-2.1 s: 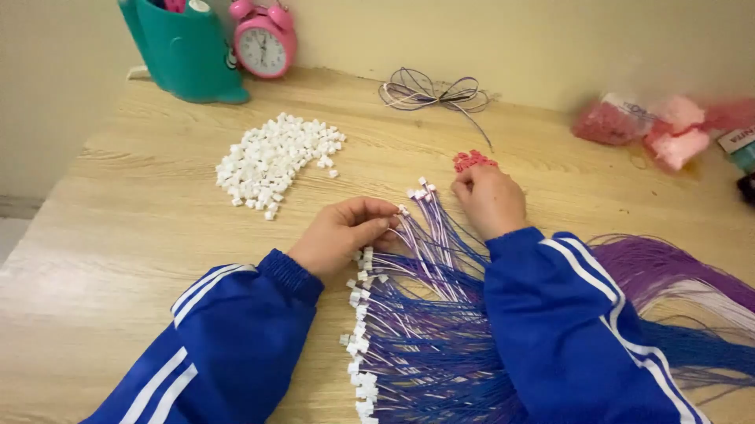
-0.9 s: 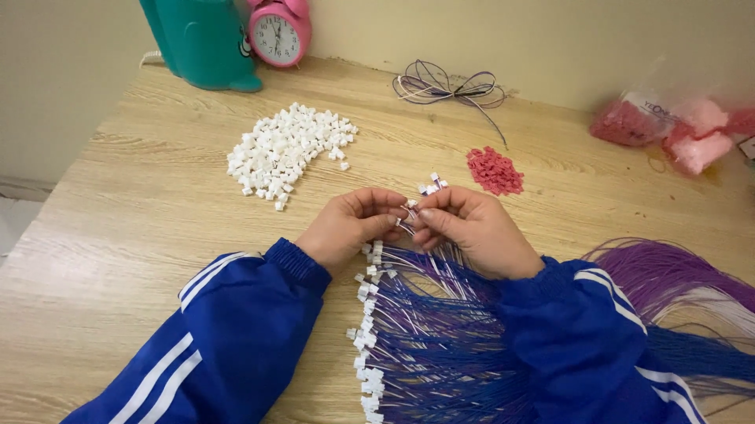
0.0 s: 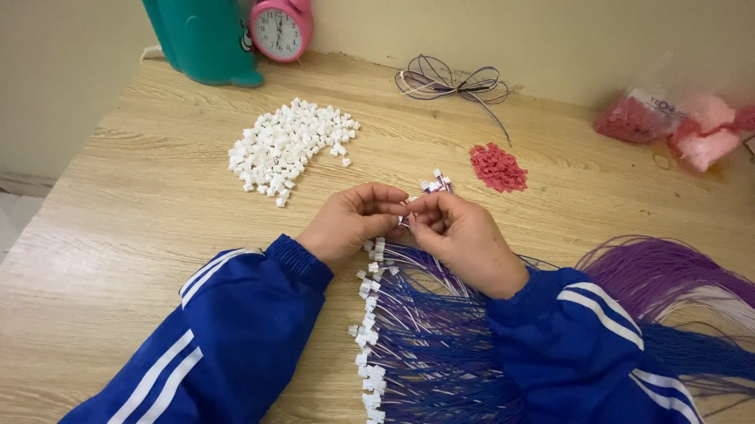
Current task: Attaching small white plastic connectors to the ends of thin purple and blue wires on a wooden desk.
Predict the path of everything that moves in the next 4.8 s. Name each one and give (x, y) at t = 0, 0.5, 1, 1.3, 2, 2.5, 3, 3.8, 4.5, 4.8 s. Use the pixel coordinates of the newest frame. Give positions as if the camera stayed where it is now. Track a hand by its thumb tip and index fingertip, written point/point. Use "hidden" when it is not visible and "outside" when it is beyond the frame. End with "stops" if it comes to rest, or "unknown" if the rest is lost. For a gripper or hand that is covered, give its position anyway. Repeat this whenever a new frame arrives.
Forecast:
left hand: (400, 220)/(404, 197) (400, 219)/(403, 194) (400, 220)/(400, 189) (399, 219)/(398, 189) (397, 217)/(397, 194) (399, 212)/(396, 195) (402, 213)/(398, 194) (398, 211)/(392, 193) stops

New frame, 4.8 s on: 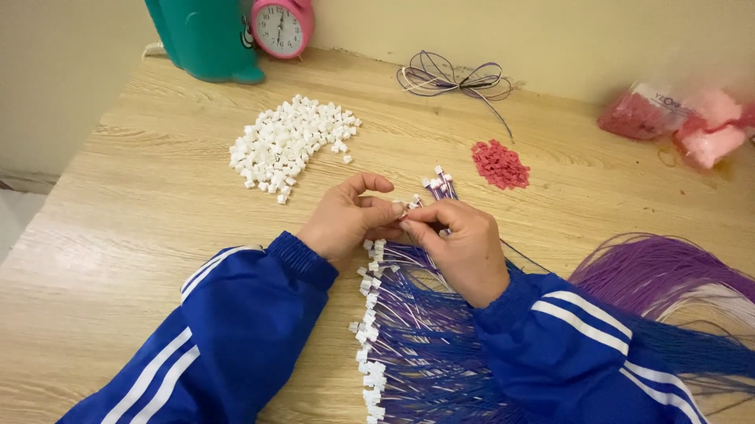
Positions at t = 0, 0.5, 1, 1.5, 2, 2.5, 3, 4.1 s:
white connector with thin wires: (403, 212) (406, 209) (404, 209) (406, 211) (405, 205) (416, 199) stops
white connector with thin wires: hidden hidden hidden hidden hidden (381, 236) (403, 215) (405, 212)
left hand: (402, 209)/(390, 190) (405, 206)/(389, 187) (401, 205)/(389, 187) (403, 208)/(392, 193) (400, 205)/(391, 187) (398, 199)/(402, 185) (399, 197)/(404, 193) (402, 211)/(410, 204)
right hand: (406, 220)/(407, 214) (407, 218)/(410, 211) (412, 215)/(409, 208) (410, 214)/(409, 205) (414, 205)/(414, 199) (397, 248)/(400, 239) (422, 220)/(415, 221) (498, 183)/(501, 178)

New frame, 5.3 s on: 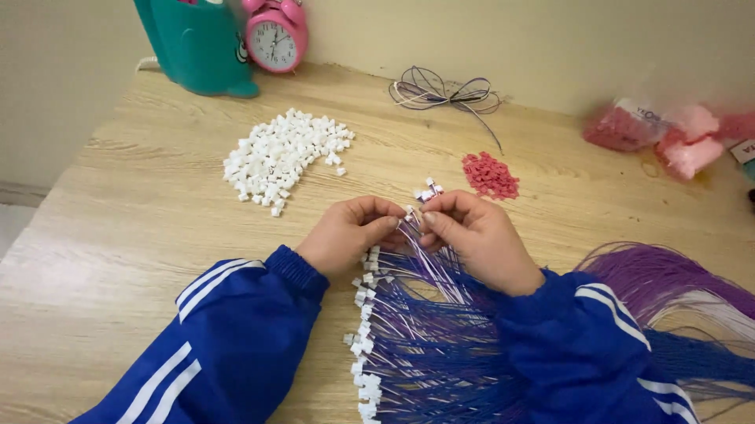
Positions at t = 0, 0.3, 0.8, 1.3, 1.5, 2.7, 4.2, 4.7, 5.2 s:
tiny red plastic clip: hidden hidden hidden (497, 182) (496, 181) (414, 229) (405, 227) stops
right hand: (426, 216)/(424, 208) (464, 189)/(462, 185) (505, 184)/(499, 177) (500, 185)/(498, 176) (500, 186)/(497, 178) (415, 237)/(412, 217) (410, 232)/(405, 225) stops

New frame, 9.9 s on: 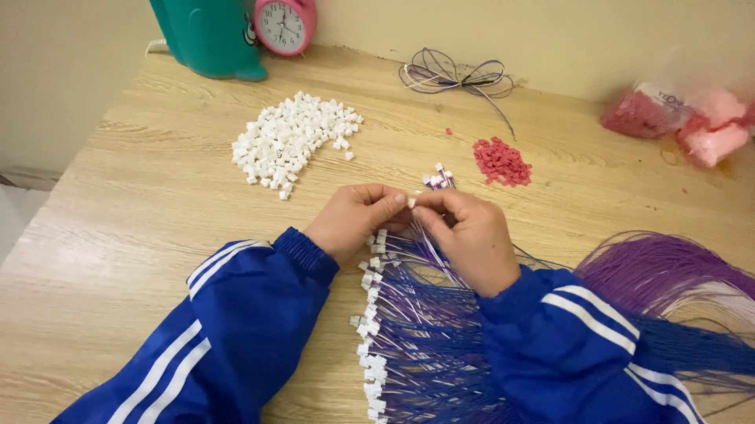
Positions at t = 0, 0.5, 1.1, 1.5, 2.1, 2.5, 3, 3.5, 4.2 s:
white connector with thin wires: hidden (382, 232) (405, 202) stops
tiny red plastic clip: hidden hidden hidden hidden hidden (487, 179) (499, 166) (419, 222) (421, 212)
left hand: (410, 197)/(415, 199) (391, 179)/(409, 182) (400, 190)/(410, 187) (404, 208)/(410, 197) stops
right hand: (418, 207)/(412, 198) (407, 238)/(399, 237) (425, 224)/(427, 222) (452, 193)/(449, 189) (491, 184)/(487, 179) (488, 183)/(492, 180) (502, 167)/(500, 169) (420, 227)/(417, 209) (419, 220)/(419, 201)

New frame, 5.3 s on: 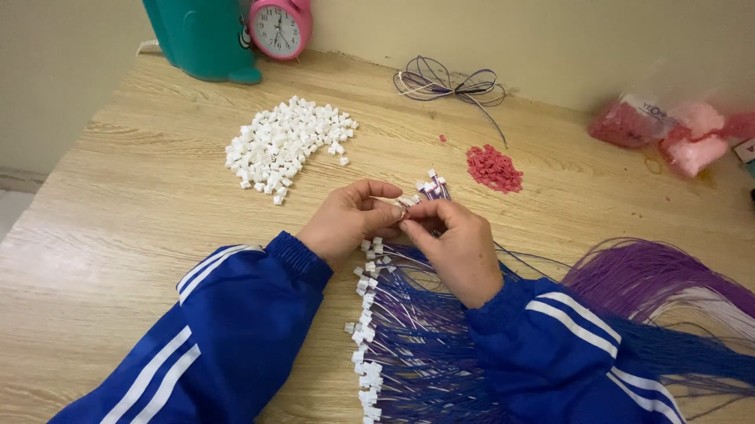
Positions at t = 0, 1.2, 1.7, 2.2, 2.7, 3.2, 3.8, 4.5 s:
white connector with thin wires: hidden hidden hidden hidden hidden hidden (376, 240) (403, 214)
left hand: (403, 214)/(398, 195) (404, 215)/(397, 198) (400, 215)/(395, 193) (401, 214)/(391, 195) (401, 214)/(391, 195) (402, 213)/(394, 196) (399, 209)/(394, 189) (392, 200)/(394, 190)
right hand: (405, 224)/(408, 213) (405, 223)/(406, 218) (407, 222)/(404, 217) (404, 223)/(404, 218) (406, 224)/(404, 218) (406, 221)/(404, 215) (409, 235)/(399, 224) (419, 232)/(418, 232)

